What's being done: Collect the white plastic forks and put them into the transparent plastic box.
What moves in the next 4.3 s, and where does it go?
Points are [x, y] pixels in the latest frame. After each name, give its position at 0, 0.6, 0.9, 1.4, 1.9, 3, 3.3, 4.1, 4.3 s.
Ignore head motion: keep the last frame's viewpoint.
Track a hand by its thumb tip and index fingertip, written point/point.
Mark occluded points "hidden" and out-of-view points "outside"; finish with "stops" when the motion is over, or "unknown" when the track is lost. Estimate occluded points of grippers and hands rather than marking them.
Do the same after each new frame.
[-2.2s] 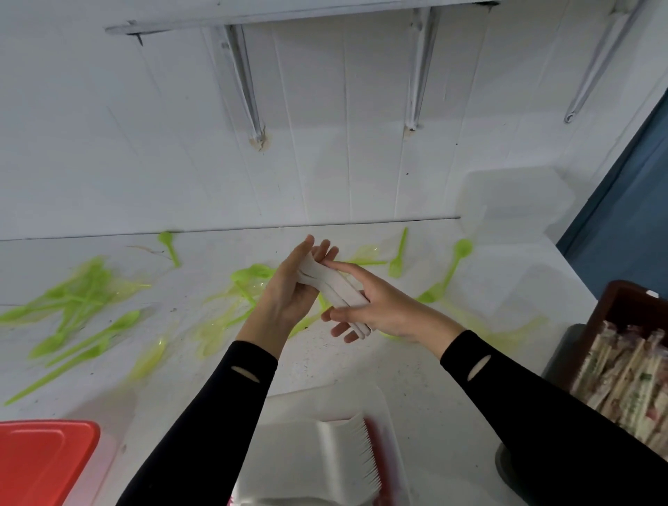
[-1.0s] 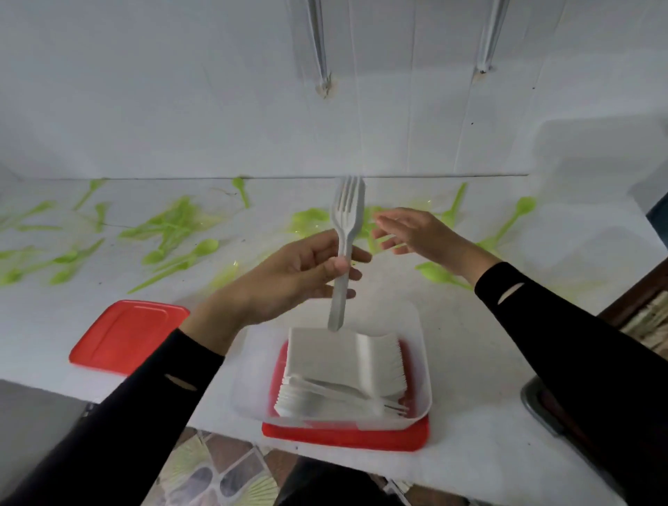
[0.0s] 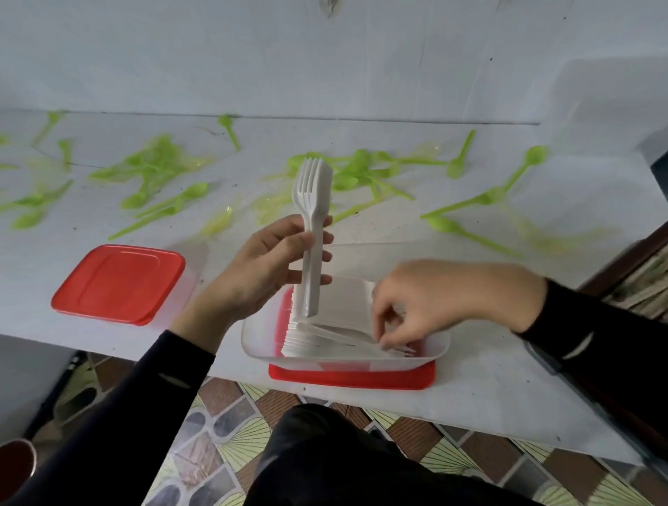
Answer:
stack of white plastic forks: [312, 232] [323, 240] [332, 244] [332, 241] [342, 294] [360, 329] [367, 334] [358, 353] [358, 353]
white plastic fork: [355, 338] [343, 334] [344, 336] [341, 330] [352, 326] hidden hidden hidden hidden
left hand: [315, 235]/[330, 226] [321, 246]/[334, 238] [329, 253]/[336, 248] [330, 250]/[338, 245] [343, 302]/[352, 296] [366, 348]/[375, 329] [350, 345]/[365, 325] [199, 287]/[187, 254] [176, 308]/[153, 258]
right hand: [380, 344]/[374, 341] [360, 334]/[367, 327] [364, 328]/[373, 324] [359, 325]/[364, 322] [356, 323]/[372, 317] [364, 225]/[364, 235] [362, 225]/[360, 234] [220, 226]/[221, 236] [176, 246]/[195, 258]

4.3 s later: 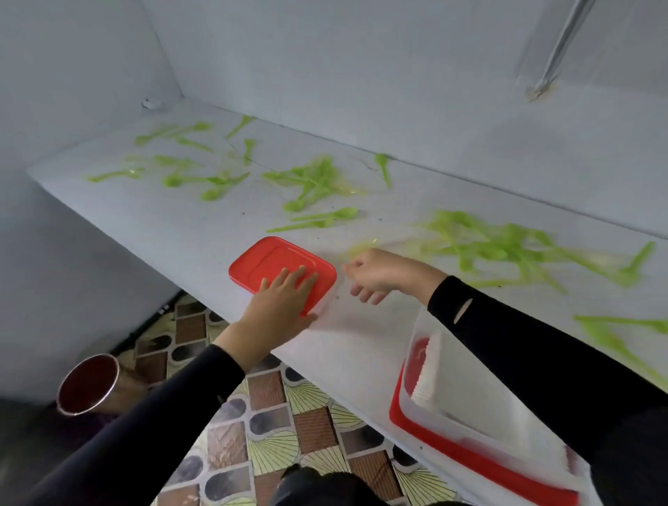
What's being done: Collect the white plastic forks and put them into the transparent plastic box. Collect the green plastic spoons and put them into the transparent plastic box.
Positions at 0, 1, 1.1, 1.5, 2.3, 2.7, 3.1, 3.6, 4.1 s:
small red lid: [282, 272] [273, 264] [269, 259] [260, 210] [328, 315] [331, 320] stops
small translucent plastic box: [288, 286] [279, 285] [280, 281] [325, 244] [337, 301] stops
bunch of translucent yellow spoons: hidden hidden hidden hidden hidden hidden hidden [374, 228] [381, 195]
left hand: [319, 316]/[314, 265] [302, 279]/[290, 282] [297, 266]/[285, 269] [236, 180]/[251, 187] [280, 260]/[295, 288] [343, 219]/[340, 220] [380, 248]/[358, 233] [371, 226]/[372, 225] [400, 193]/[388, 194]
right hand: [344, 265]/[347, 278] [310, 284]/[304, 282] [310, 275]/[307, 271] [357, 245]/[368, 218] [376, 301]/[381, 282] [386, 272]/[393, 258] [432, 256]/[409, 233] [427, 249]/[423, 248] [504, 236]/[493, 217]

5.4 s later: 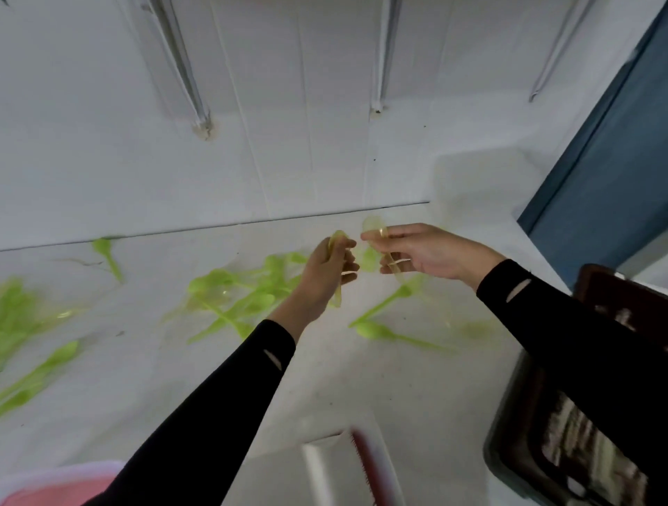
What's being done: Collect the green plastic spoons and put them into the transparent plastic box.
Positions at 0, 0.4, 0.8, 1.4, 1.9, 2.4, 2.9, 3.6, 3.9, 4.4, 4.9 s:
bunch of translucent yellow spoons: [336, 266] [371, 256] [329, 250] [337, 227] [309, 278] [199, 280] [187, 313] [129, 328] [104, 347] outside outside
translucent yellow spoon: [478, 328] [478, 328] [473, 307] [422, 296] [358, 244] hidden hidden hidden hidden hidden hidden
left hand: [344, 237]/[354, 248] [386, 229]/[388, 240] [343, 249]/[331, 249] [337, 226]/[338, 215] [311, 232]/[316, 255] [205, 253]/[205, 260] [200, 305]/[188, 299] [137, 298]/[138, 289] [87, 299]/[123, 305] outside outside
right hand: [371, 245]/[362, 241] [441, 297]/[440, 274] [466, 314]/[465, 308] [414, 305]/[429, 304] [340, 239]/[352, 247] [294, 274]/[295, 266] [213, 297]/[223, 288] [192, 274]/[195, 275] [107, 309]/[122, 300] outside [27, 316]/[30, 301]

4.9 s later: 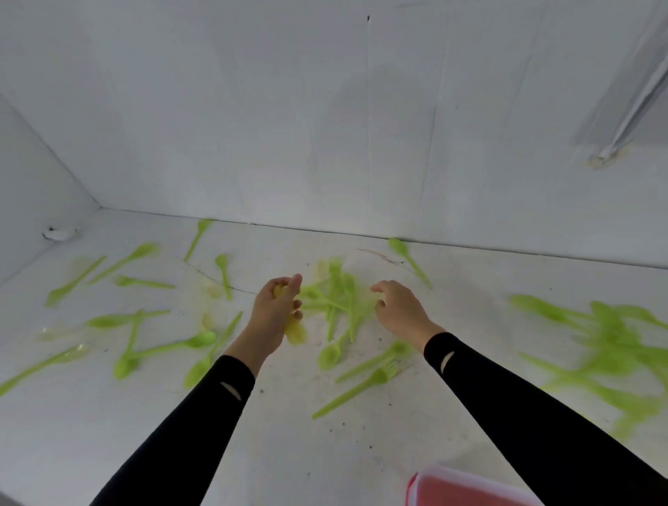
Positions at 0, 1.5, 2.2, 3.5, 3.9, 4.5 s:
bunch of translucent yellow spoons: [289, 313] [202, 365] [90, 387] [23, 338] [17, 316] [47, 275]
translucent yellow spoon: hidden [70, 354] [70, 354] [70, 354] [69, 365] [149, 247]
left hand: [299, 278]/[294, 285] [201, 336]/[202, 326] [80, 338]/[102, 338] [51, 326]/[35, 332] [19, 293]/[18, 289] [64, 253]/[58, 260]
right hand: [382, 302]/[373, 287] [253, 331]/[263, 344] [93, 348]/[114, 365] [54, 311]/[58, 314] [58, 360]/[81, 346] [148, 240]/[161, 242]

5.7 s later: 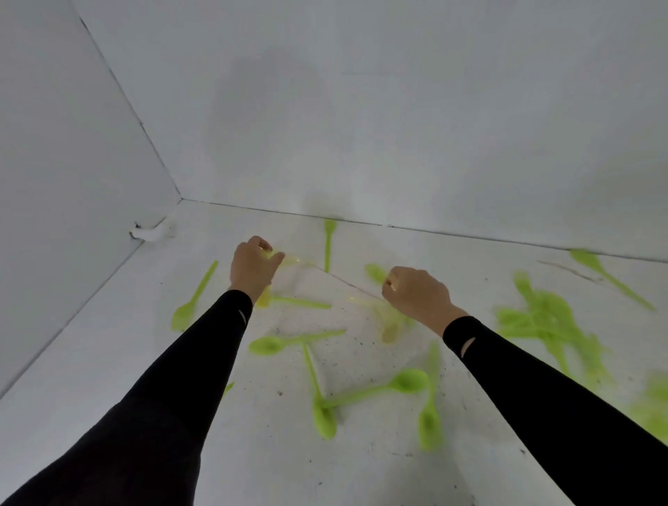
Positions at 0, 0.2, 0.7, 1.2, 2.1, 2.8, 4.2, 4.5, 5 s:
bunch of translucent yellow spoons: [263, 278] [269, 277] [277, 264] [283, 289] [353, 332] [422, 378] outside outside outside
left hand: [281, 252]/[269, 250] [282, 256]/[277, 252] [288, 243]/[292, 238] [294, 265]/[291, 255] [365, 303]/[363, 296] [473, 363]/[464, 349] outside outside outside
right hand: [388, 283]/[393, 290] [384, 308]/[393, 295] [413, 307]/[414, 313] [409, 310]/[376, 297] [390, 294]/[392, 321] [461, 341]/[456, 339] outside outside outside

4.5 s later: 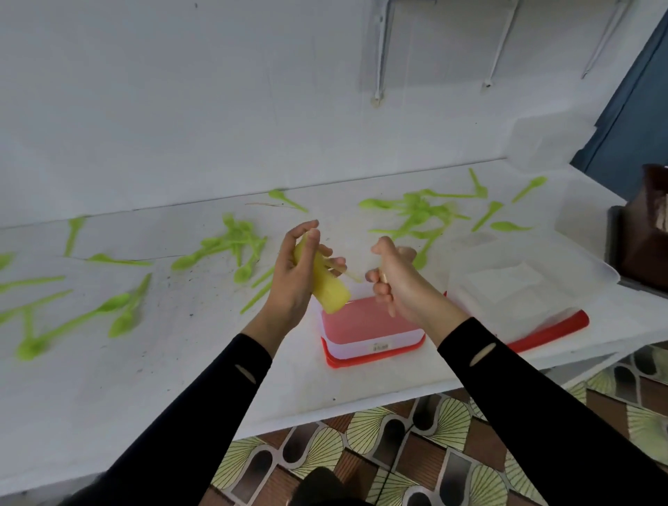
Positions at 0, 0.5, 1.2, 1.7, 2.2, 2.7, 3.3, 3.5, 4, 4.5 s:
bunch of translucent yellow spoons: [322, 278] [134, 366] outside outside outside outside outside outside outside outside
left hand: [317, 230]/[320, 226] [100, 314]/[122, 302] outside outside outside outside outside outside outside outside
right hand: [376, 248]/[380, 256] [127, 347]/[125, 336] outside outside outside outside outside outside outside outside

